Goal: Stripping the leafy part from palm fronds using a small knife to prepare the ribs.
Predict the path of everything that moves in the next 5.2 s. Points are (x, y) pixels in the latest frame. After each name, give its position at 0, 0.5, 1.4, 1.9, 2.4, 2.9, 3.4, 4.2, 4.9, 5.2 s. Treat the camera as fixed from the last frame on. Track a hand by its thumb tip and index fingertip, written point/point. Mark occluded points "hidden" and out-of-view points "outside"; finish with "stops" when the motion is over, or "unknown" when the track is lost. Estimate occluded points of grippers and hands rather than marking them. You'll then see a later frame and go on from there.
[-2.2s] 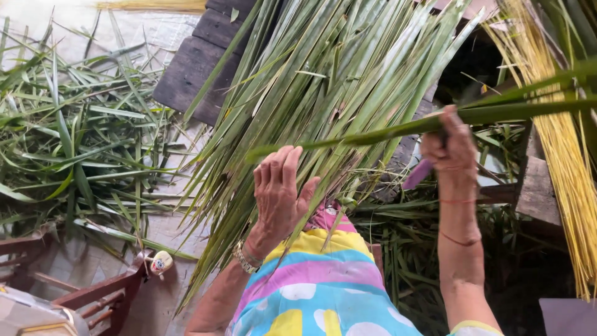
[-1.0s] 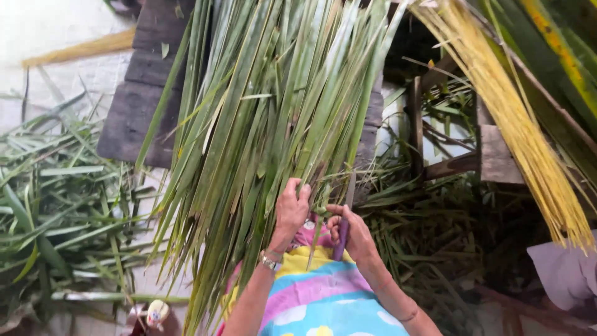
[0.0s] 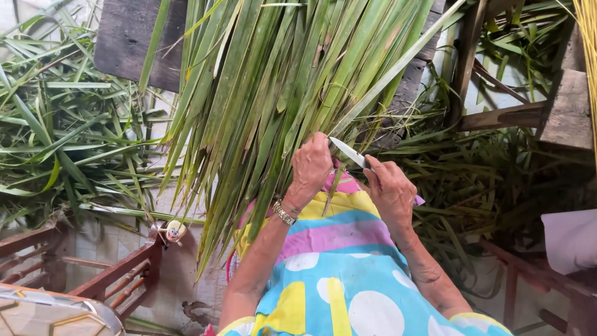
small knife with purple handle: (366, 164) (365, 166) (367, 144) (367, 141) (420, 112) (457, 115) (437, 138) (401, 178) (375, 172) (418, 161)
palm leaflet with thin rib: (387, 78) (391, 79) (391, 71) (394, 71) (393, 98) (374, 123) (335, 125) (425, 114) (429, 97) (424, 81)
left hand: (325, 141)/(325, 141) (325, 146)/(326, 148) (319, 155)/(323, 154) (317, 151)/(322, 145) (288, 175)/(289, 171) (260, 184)/(260, 184) (276, 177)/(276, 174) (374, 169)/(374, 168) (385, 175)/(384, 173) (380, 156)/(383, 157)
right hand: (365, 171)/(367, 156) (363, 172)/(366, 160) (358, 148)/(365, 137) (359, 145)/(367, 133) (411, 109)/(422, 102) (451, 114)/(464, 107) (491, 129)/(493, 125) (384, 173)/(380, 168) (385, 162)/(384, 166) (412, 157)/(417, 162)

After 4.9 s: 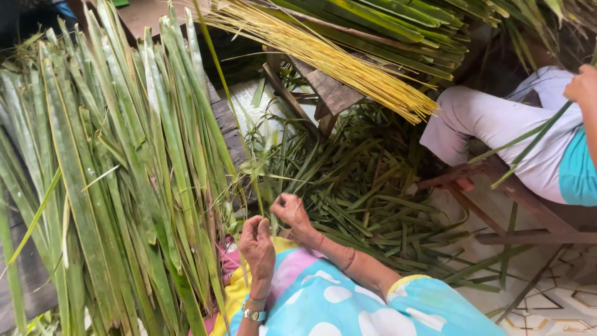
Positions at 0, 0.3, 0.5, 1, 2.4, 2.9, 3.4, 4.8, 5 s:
small knife with purple handle: (276, 218) (305, 182) (296, 187) (254, 222) (259, 194) (256, 184) (254, 174) (285, 139) (275, 153)
palm leaflet with thin rib: (244, 154) (234, 148) (238, 161) (228, 153) (239, 175) (242, 176) (236, 193) (184, 267) (147, 266)
left hand: (267, 221)/(266, 220) (254, 211)/(257, 210) (250, 209)/(251, 204) (244, 215)/(246, 216) (247, 250)/(248, 249) (242, 281)/(244, 281) (229, 320)/(227, 321) outside outside
right hand: (275, 206)/(278, 209) (297, 184)/(307, 182) (296, 191)/(294, 188) (257, 224)/(246, 211) (254, 188)/(247, 179) (252, 181)/(246, 174) (251, 170)/(244, 163) (282, 126)/(280, 120) (268, 141)/(267, 134)

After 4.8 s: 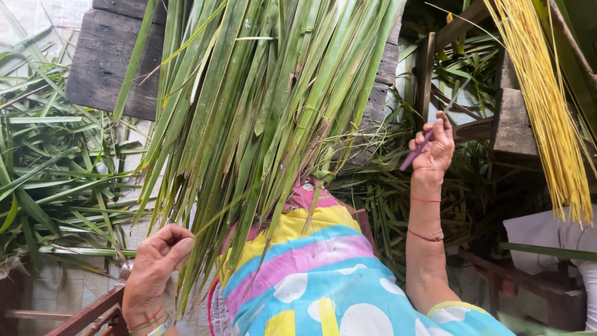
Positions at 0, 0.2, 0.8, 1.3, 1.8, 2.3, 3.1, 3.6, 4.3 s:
small knife with purple handle: (431, 133) (418, 141) (316, 178) (318, 177) (321, 175) (338, 165) (350, 154) (326, 178) (340, 165)
palm leaflet with thin rib: (271, 173) (252, 150) (333, 129) (333, 125) (336, 124) (341, 128) (345, 140) (339, 138) (338, 144)
left hand: (191, 246)/(193, 240) (207, 217)/(210, 213) (309, 169)/(308, 168) (309, 169)/(310, 167) (316, 172)/(315, 170) (320, 182)/(321, 179) (301, 214)/(304, 209) (312, 184)/(315, 184) (309, 201)/(310, 208)
right hand: (442, 119)/(444, 113) (423, 125)/(427, 117) (317, 186)/(315, 162) (318, 183)/(315, 162) (320, 182)/(321, 162) (337, 165)/(336, 146) (351, 148)/(347, 133) (326, 179)/(323, 163) (340, 161)/(334, 147)

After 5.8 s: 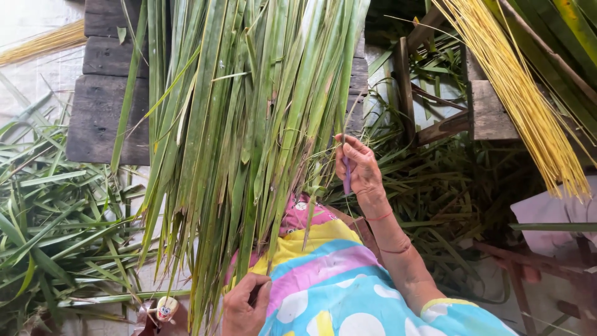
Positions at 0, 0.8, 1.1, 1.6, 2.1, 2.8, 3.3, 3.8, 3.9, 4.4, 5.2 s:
small knife with purple handle: (345, 154) (367, 132) (395, 126) (408, 162) (329, 204) (325, 191) (359, 179) (336, 192) (337, 193) (356, 177) (381, 175)
palm leaflet with thin rib: (317, 187) (305, 199) (265, 224) (134, 215) (179, 236) (224, 263) (220, 257) (279, 268) (280, 271) (289, 270) (184, 228)
left hand: (269, 288)/(269, 286) (234, 303)/(236, 301) (202, 295)/(202, 290) (221, 204)/(215, 203) (287, 185)/(280, 186) (305, 188)/(301, 192) (302, 180)/(297, 184) (319, 191)/(321, 193) (318, 192)/(323, 195) (315, 206)/(321, 208) (281, 186)/(275, 188)
right hand: (346, 147)/(338, 136) (370, 124)/(364, 116) (391, 117)/(395, 107) (395, 164)/(411, 149) (326, 206)/(323, 188) (320, 186)/(317, 170) (350, 168)/(347, 155) (330, 187)/(323, 173) (331, 186)/(323, 172) (355, 157)/(349, 145) (376, 178)/(377, 170)

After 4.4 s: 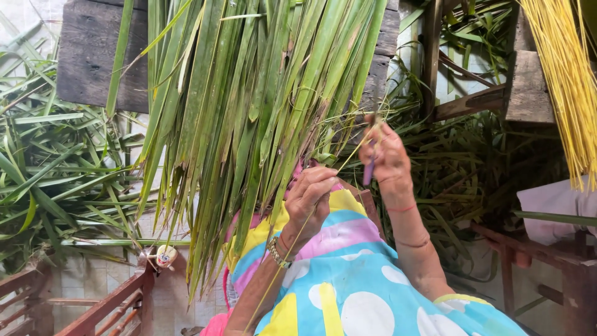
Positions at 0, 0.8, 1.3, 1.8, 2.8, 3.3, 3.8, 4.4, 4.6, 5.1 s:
small knife with purple handle: (373, 149) (399, 149) (339, 164) (351, 169) (360, 157) (402, 143) (393, 161) (385, 176) (391, 174) (398, 151)
palm leaflet with thin rib: (295, 241) (187, 189) (275, 230) (285, 246) (297, 238) (253, 229) outside hidden hidden hidden
left hand: (332, 179)/(338, 182) (295, 153)/(288, 154) (332, 160)/(329, 160) (331, 169)/(338, 171) (338, 180)/(342, 182) (282, 186)/(283, 187) (59, 205)/(53, 201) (153, 191)/(150, 188) (116, 188)/(111, 181) (273, 112)/(263, 106)
right hand: (375, 127)/(371, 114) (394, 152)/(395, 144) (337, 170)/(332, 146) (345, 161)/(333, 148) (358, 151)/(348, 142) (401, 120)/(396, 113) (389, 196)/(385, 201) (382, 174)/(383, 182) (387, 169)/(386, 174) (397, 151)/(394, 151)

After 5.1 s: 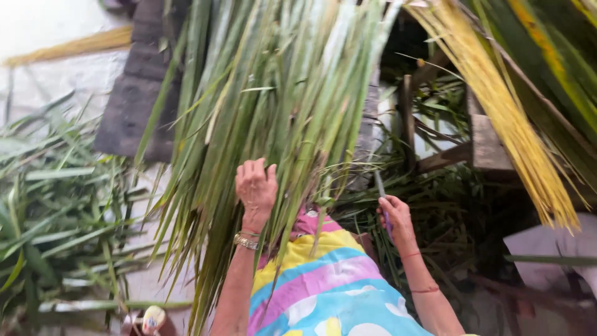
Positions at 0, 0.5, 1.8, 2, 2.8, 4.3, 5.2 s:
small knife with purple handle: (383, 200) (374, 199) (334, 189) (349, 182) (362, 166) (336, 215) (333, 224)
long green palm leaflet: hidden hidden (376, 116) (370, 126) (373, 124) (312, 137) (309, 150)
left hand: (273, 167)/(264, 162) (264, 169)/(262, 169) (317, 207)/(314, 193) (315, 218)/(314, 215) (305, 206)/(304, 210) (291, 199)/(293, 197) (290, 213)/(292, 212)
right hand: (382, 199)/(379, 200) (372, 196)/(369, 192) (332, 184)/(329, 179) (346, 171)/(344, 169) (358, 173)/(357, 163) (333, 224)/(331, 210) (329, 231)/(329, 218)

